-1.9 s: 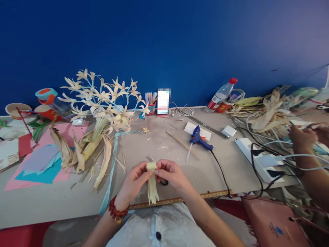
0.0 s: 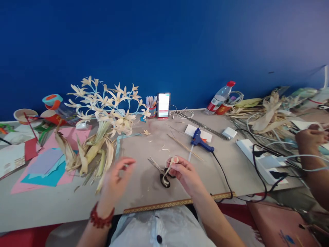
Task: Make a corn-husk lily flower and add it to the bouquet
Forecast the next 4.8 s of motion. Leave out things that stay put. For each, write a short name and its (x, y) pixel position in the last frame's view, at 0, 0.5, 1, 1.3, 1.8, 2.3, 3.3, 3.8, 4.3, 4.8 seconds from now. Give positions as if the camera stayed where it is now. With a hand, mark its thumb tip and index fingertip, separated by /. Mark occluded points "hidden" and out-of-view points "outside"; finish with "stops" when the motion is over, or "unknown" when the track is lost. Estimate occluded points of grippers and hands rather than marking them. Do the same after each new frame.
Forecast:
thin corn husk strip: (170, 166) (166, 171) (165, 171) (165, 171) (164, 171) (162, 170) (170, 169) (154, 170) (156, 174) (156, 162)
left hand: (132, 165)/(133, 161) (163, 174)/(161, 179) (162, 176)/(161, 179) (161, 175)/(162, 181) (159, 175)/(156, 180) (152, 173)/(153, 177) (159, 178)/(156, 181) (157, 173)/(152, 176) (150, 173)/(151, 176) (143, 167)/(143, 171)
right hand: (170, 165)/(174, 166) (167, 164)/(168, 169) (164, 170)/(168, 175) (167, 164)/(171, 174) (170, 163)/(172, 175) (171, 160)/(174, 172) (181, 155)/(183, 164) (164, 174)/(152, 174) (166, 173)/(163, 177) (196, 150)/(195, 146)

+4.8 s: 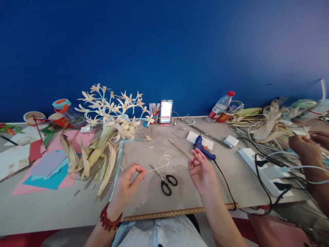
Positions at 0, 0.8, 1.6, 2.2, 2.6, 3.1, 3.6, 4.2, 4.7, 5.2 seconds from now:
thin corn husk strip: (158, 168) (161, 181) (157, 175) (155, 175) (154, 176) (155, 180) (160, 177) (157, 175) stops
left hand: (145, 172)/(145, 176) (151, 178)/(155, 178) (155, 176)/(156, 172) (152, 175)/(154, 175) (152, 175)/(153, 177) (154, 180)/(154, 180) (155, 177)/(154, 179) (155, 179)/(157, 178) (154, 176)/(156, 178) (154, 174)/(155, 178)
right hand: (197, 158)/(197, 153) (161, 177)/(164, 182) (159, 180)/(156, 181) (160, 178)/(157, 177) (159, 178)/(156, 180) (162, 182)/(156, 184) (165, 181)/(163, 179) (161, 177)/(157, 178) (163, 178)/(160, 180) (161, 179)/(160, 181)

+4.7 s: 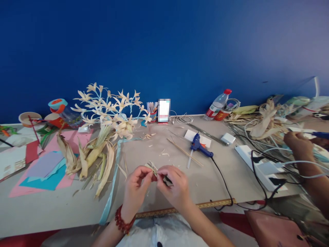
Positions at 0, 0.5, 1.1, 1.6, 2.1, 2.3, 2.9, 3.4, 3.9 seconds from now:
thin corn husk strip: (155, 173) (155, 173) (156, 176) (162, 178) (157, 174) (157, 175) (158, 175) (160, 175) (161, 174)
right hand: (161, 176)/(158, 177) (158, 176)/(158, 179) (162, 186)/(160, 176) (170, 180)/(168, 175) (161, 178)/(160, 180) (161, 178)/(160, 182) (161, 176)/(161, 180) (164, 173)/(166, 178) (167, 171)/(169, 177)

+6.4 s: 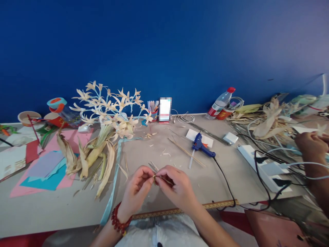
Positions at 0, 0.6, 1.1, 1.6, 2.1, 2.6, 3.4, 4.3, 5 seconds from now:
left hand: (153, 177)/(154, 178) (153, 175)/(154, 178) (157, 180)/(156, 179) (156, 176)/(155, 178) (155, 175)/(156, 176) (155, 174)/(155, 177) (153, 173)/(153, 176) (153, 174)/(154, 176) (151, 174)/(156, 170)
right hand: (159, 178)/(157, 179) (161, 177)/(158, 179) (161, 180)/(159, 179) (163, 179)/(158, 180) (163, 175)/(160, 178) (161, 179)/(160, 180) (165, 183)/(163, 171) (164, 180)/(161, 168) (162, 178)/(160, 180)

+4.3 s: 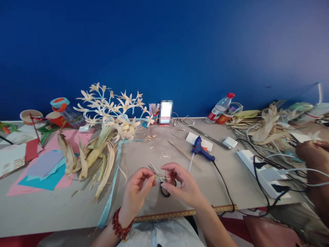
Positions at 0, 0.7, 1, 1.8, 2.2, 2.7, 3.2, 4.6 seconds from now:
left hand: (153, 176)/(154, 178) (151, 176)/(155, 172) (157, 183)/(160, 177) (151, 181)/(156, 179) (149, 180)/(154, 176) (150, 179)/(154, 175) (149, 178)/(152, 177) (154, 181)/(157, 179)
right hand: (164, 182)/(161, 170) (162, 180)/(159, 183) (162, 180)/(160, 185) (164, 180)/(161, 184) (164, 178)/(161, 182) (166, 178)/(163, 181) (166, 177)/(164, 181) (162, 180)/(161, 185)

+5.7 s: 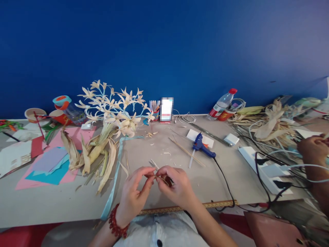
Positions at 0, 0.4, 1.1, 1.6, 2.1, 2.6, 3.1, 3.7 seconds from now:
thin corn husk strip: (155, 176) (156, 175) (155, 177) (156, 178) (156, 172) (149, 177) (155, 174) (151, 185)
left hand: (150, 179)/(153, 170) (149, 178)/(151, 170) (150, 177)/(153, 178) (152, 178)/(155, 178) (151, 174)/(154, 174) (146, 170)/(146, 171) (152, 178)/(155, 176) (156, 171)/(155, 175)
right hand: (159, 178)/(158, 178) (161, 178)/(159, 176) (159, 181)/(159, 183) (160, 181)/(158, 184) (161, 176)/(157, 178) (157, 185)/(156, 187) (157, 176)/(157, 178) (160, 172)/(158, 175)

